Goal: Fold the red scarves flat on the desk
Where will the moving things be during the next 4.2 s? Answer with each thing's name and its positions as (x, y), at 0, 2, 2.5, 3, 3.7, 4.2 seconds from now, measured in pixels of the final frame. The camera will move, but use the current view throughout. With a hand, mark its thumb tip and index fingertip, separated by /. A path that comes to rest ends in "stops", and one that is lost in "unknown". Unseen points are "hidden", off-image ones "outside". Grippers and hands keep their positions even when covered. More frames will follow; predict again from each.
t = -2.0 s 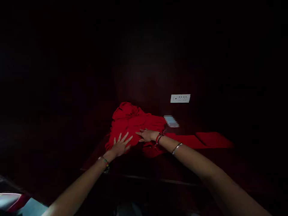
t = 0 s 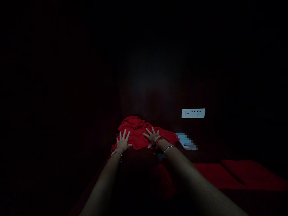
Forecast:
crumpled pile of red scarves: (140, 133) (141, 139) stops
long red fringed scarf: (202, 174) (184, 173) (178, 170) (164, 172) stops
left hand: (131, 144)/(129, 132) (157, 170)/(151, 163) unknown
right hand: (148, 149)/(143, 133) (205, 186)/(199, 172) (206, 187)/(200, 173) (206, 187)/(200, 173) (196, 187)/(188, 171) (211, 188)/(203, 181)

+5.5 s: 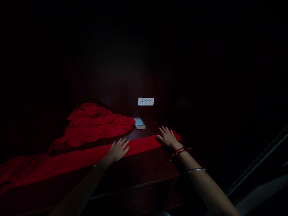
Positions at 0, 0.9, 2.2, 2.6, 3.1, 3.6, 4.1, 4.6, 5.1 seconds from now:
long red fringed scarf: (122, 149) (120, 150) (122, 147) (120, 143) (118, 145) (116, 145) (117, 144) (116, 145) (118, 143)
left hand: (129, 148)/(129, 141) (121, 149)/(122, 142) (128, 142)/(126, 142) (137, 135)/(140, 132) (141, 143)/(143, 138) (139, 142)/(142, 139) (143, 137)/(144, 136) (142, 142)/(143, 137) (149, 150)/(146, 149)
right hand: (156, 137)/(158, 131) (170, 116)/(166, 110) unknown

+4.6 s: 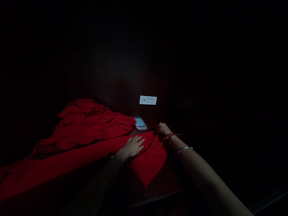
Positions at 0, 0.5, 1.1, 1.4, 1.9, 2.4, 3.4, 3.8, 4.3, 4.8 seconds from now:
left hand: (144, 146)/(144, 140) (151, 156)/(148, 154) (143, 156)/(139, 151) (147, 161)/(145, 156) (142, 161)/(138, 145) (146, 160)/(145, 145) (144, 168)/(145, 147) unknown
right hand: (156, 131)/(157, 129) (159, 142)/(159, 133) (159, 135)/(160, 133) (158, 133)/(159, 135) (159, 133)/(159, 129) (153, 134)/(155, 128) (151, 149)/(151, 138) (153, 158)/(151, 147) (152, 156)/(150, 148) (158, 139)/(153, 137)

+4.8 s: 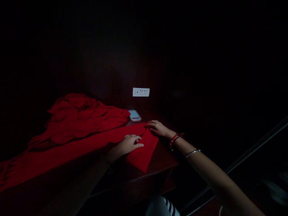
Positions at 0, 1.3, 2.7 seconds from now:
left hand: (142, 147)/(142, 140) (147, 166)/(150, 148) (138, 140)/(138, 132)
right hand: (150, 129)/(147, 127) (149, 138)/(145, 131) (151, 124)/(151, 117)

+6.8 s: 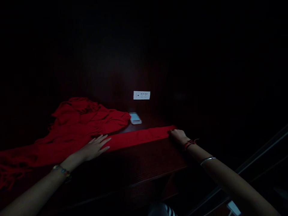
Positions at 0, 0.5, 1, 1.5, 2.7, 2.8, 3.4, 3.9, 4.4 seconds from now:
long red fringed scarf: (122, 140) (127, 139) (128, 140) (123, 142) stops
left hand: (108, 148)/(111, 138) (120, 144)/(125, 142) (114, 148)/(124, 144) (126, 142)/(127, 135) (122, 144)/(124, 137) (122, 144)/(124, 137) (104, 142)/(105, 134) (68, 157)/(71, 146) (94, 152)/(98, 148)
right hand: (172, 134)/(170, 134) (157, 138)/(152, 134) (156, 138)/(152, 136) (157, 133)/(157, 128) (168, 130)/(167, 126) (164, 130)/(165, 125) (153, 138)/(151, 132) (120, 147)/(118, 139) (122, 149)/(118, 144)

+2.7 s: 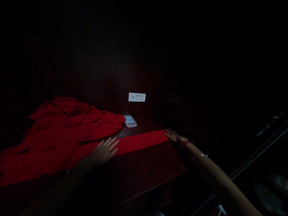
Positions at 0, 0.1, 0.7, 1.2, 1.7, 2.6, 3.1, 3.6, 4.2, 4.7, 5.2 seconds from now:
left hand: (116, 150)/(119, 141) (116, 149)/(119, 142) (95, 149)/(97, 140) (49, 169)/(54, 156) (83, 161)/(88, 156) (64, 171)/(81, 166) (79, 158)/(87, 150) (65, 167)/(64, 157) (87, 161)/(90, 151) (114, 156)/(117, 152) (113, 155)/(114, 154)
right hand: (164, 133)/(163, 129) (161, 133)/(161, 128) (150, 142)/(147, 135) (115, 153)/(112, 144) (117, 156)/(112, 151) (123, 158)/(117, 157) (109, 147)/(107, 141) (115, 150)/(116, 141) (138, 146)/(137, 137) (144, 147)/(140, 145) (145, 146)/(143, 147)

